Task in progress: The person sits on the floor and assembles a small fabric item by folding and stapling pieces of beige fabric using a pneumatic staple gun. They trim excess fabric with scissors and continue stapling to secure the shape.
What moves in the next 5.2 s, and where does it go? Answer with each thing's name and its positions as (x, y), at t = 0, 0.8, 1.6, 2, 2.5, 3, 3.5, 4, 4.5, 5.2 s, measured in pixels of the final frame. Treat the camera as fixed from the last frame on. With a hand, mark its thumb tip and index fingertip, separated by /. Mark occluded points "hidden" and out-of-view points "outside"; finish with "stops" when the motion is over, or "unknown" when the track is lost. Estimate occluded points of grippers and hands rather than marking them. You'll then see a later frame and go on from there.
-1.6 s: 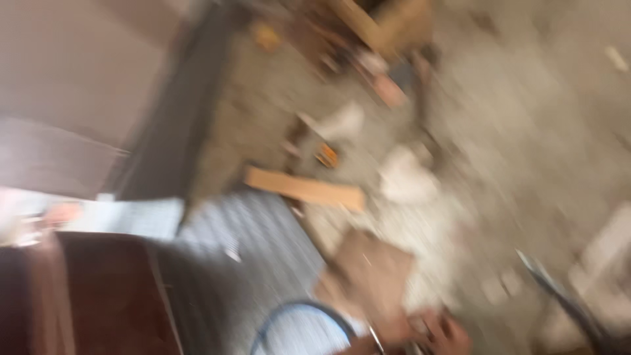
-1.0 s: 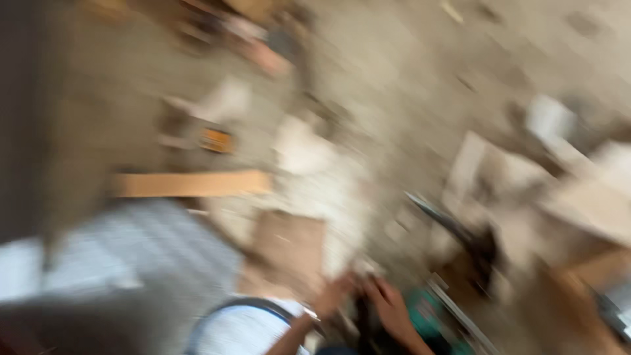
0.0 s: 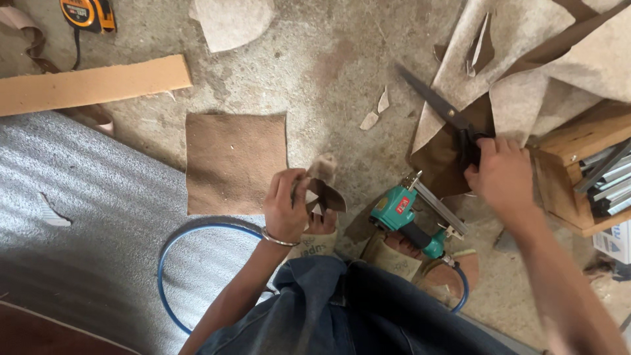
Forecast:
large black scissors: (452, 115) (399, 250) (400, 253) (460, 170) (452, 151) stops
folded beige fabric piece: (321, 187) (329, 188) (340, 192) (339, 181) (351, 208) (350, 235) (318, 206) (299, 190) (302, 196) (312, 191)
left hand: (306, 178)/(303, 170) (321, 183)/(313, 178) (329, 199)/(331, 192) (323, 197)/(327, 188) (340, 195)/(341, 172) (332, 179)/(340, 206) (299, 148)/(316, 156) (294, 190)/(300, 175) (300, 196)/(297, 185) (310, 199)/(295, 164)
right hand: (468, 166)/(480, 141) (432, 293)/(420, 287) (429, 297)/(422, 289) (475, 223)/(483, 199) (347, 216)/(358, 213) (348, 243)/(367, 258) (311, 195)/(319, 214) (302, 188)/(296, 197) (308, 210)/(302, 208) (396, 248)/(417, 214)

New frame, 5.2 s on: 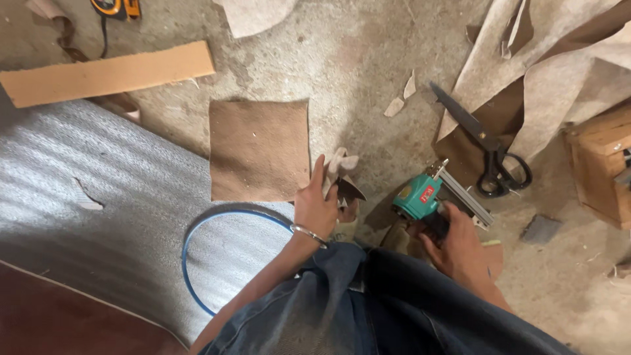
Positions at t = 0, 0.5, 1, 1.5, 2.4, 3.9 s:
teal pneumatic staple gun: (434, 204) (393, 198) (370, 202) (373, 210) (407, 185) (451, 215)
folded beige fabric piece: (339, 177) (341, 175) (339, 167) (340, 164) (343, 170) (374, 173)
left hand: (337, 186)/(322, 151) (337, 187)/(322, 145) (351, 201)/(320, 146) (331, 188)/(325, 147) (336, 193)/(334, 147) (381, 166)/(367, 149)
right hand: (423, 236)/(445, 202) (401, 227)/(407, 218) (389, 227)/(389, 211) (391, 224)/(386, 197) (410, 217)/(424, 181) (400, 167)/(385, 178)

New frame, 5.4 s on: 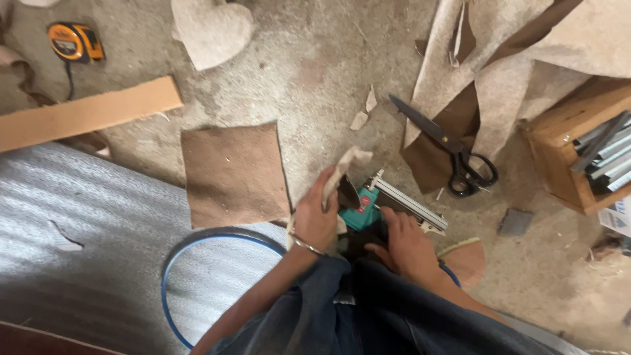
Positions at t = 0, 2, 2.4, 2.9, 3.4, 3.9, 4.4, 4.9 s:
teal pneumatic staple gun: (377, 209) hidden (409, 198) (409, 198) (409, 198) (402, 194) (396, 206) (387, 209)
folded beige fabric piece: (344, 177) hidden (337, 165) (343, 173) (344, 178) (342, 184) (345, 183) (347, 185)
left hand: (331, 195)/(330, 170) (357, 177)/(360, 156) (335, 184)/(336, 165) (342, 190)/(340, 161) (348, 179)/(339, 155) (345, 185)/(342, 166) (348, 189)/(340, 164) (345, 202)/(340, 161)
right hand: (370, 245)/(383, 207) (347, 146)/(352, 125) (346, 155)/(341, 150) (349, 179)/(347, 172) (343, 174)/(338, 179) (380, 222)/(404, 189) (399, 234)/(401, 220) (395, 241)/(396, 231)

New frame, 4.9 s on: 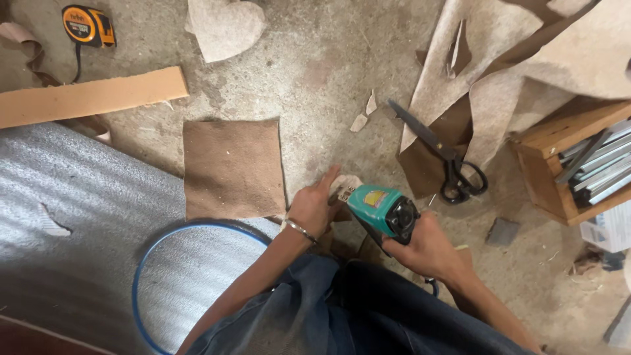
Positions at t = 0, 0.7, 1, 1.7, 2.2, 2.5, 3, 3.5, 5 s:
teal pneumatic staple gun: (381, 212) (400, 205) (402, 207) (398, 215) (398, 215) (398, 215) (398, 215) (398, 215) (358, 212)
folded beige fabric piece: (342, 187) (337, 202) (350, 216) (347, 213) (337, 213) (326, 203) (314, 191) (322, 195) (329, 183)
left hand: (339, 205)/(336, 163) (323, 213)/(331, 184) (327, 182)/(342, 187) (341, 178)/(330, 171) (308, 165)/(329, 185) (298, 156)/(310, 149) (308, 180)/(303, 162) (323, 200)/(313, 169) (318, 212)/(328, 169)
right hand: (386, 243)/(389, 235) (392, 231)/(417, 206) (383, 238)/(408, 210) (373, 191)/(352, 202) (348, 173)/(335, 184) (341, 167)/(331, 178) (328, 156)/(320, 165) (343, 186)/(344, 176) (363, 238)/(366, 231)

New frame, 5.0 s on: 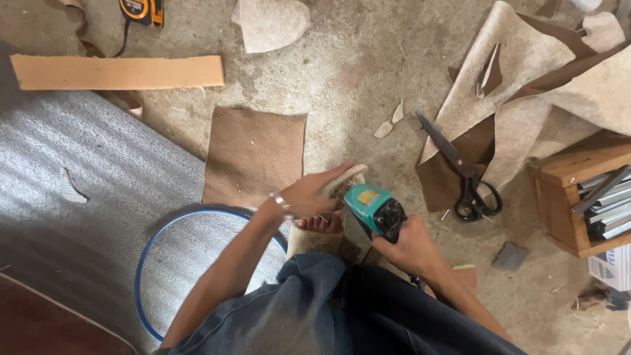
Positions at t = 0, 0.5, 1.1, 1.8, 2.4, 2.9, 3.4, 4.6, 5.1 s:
teal pneumatic staple gun: (373, 211) (372, 213) (367, 226) (415, 211) stops
folded beige fabric piece: (347, 180) (341, 183) (343, 186) (358, 185) (344, 190) (349, 193) (337, 200) (339, 200) (340, 217)
left hand: (334, 207)/(347, 167) (326, 199)/(347, 157) (335, 234)/(351, 158) (343, 168)/(351, 166) (330, 184)/(345, 166) (340, 190)/(350, 180) (324, 183)/(338, 187) (342, 215)/(337, 166) (338, 208)/(341, 191)
right hand: (374, 237)/(378, 232) (374, 244)/(376, 236) (375, 260)/(384, 253) (373, 221)/(381, 209) (341, 202)/(344, 189) (349, 198)/(352, 194) (332, 210)/(341, 203) (337, 199)/(342, 190) (359, 195)/(362, 193)

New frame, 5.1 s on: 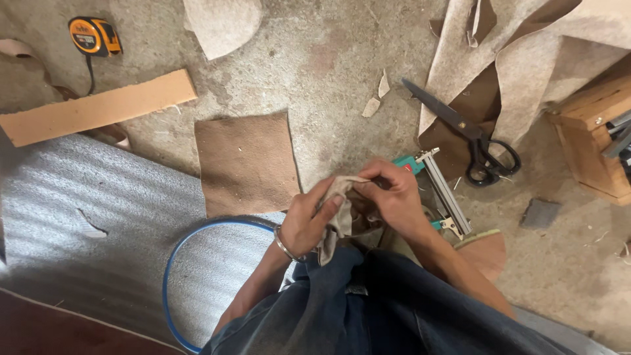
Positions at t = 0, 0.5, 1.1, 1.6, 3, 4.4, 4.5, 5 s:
teal pneumatic staple gun: (422, 185) (422, 185) (422, 185) (422, 185) (412, 209) (438, 194) (445, 185) (425, 202)
folded beige fabric piece: (341, 209) (341, 220) (338, 247) (331, 259) (354, 227) (353, 224) (362, 224) (363, 183)
left hand: (337, 200)/(339, 180) (342, 212)/(340, 188) (340, 232)/(341, 226) (341, 227)/(336, 239) (342, 225)/(329, 200) (338, 239)/(341, 204) (337, 239)/(348, 212) (327, 156)/(337, 155)
right hand: (357, 182)/(360, 180) (345, 199)/(353, 197) (346, 226)/(347, 218) (350, 254)/(340, 239) (410, 231)/(406, 219) (420, 226)/(453, 234) (433, 213)/(457, 188) (420, 204)/(440, 162)

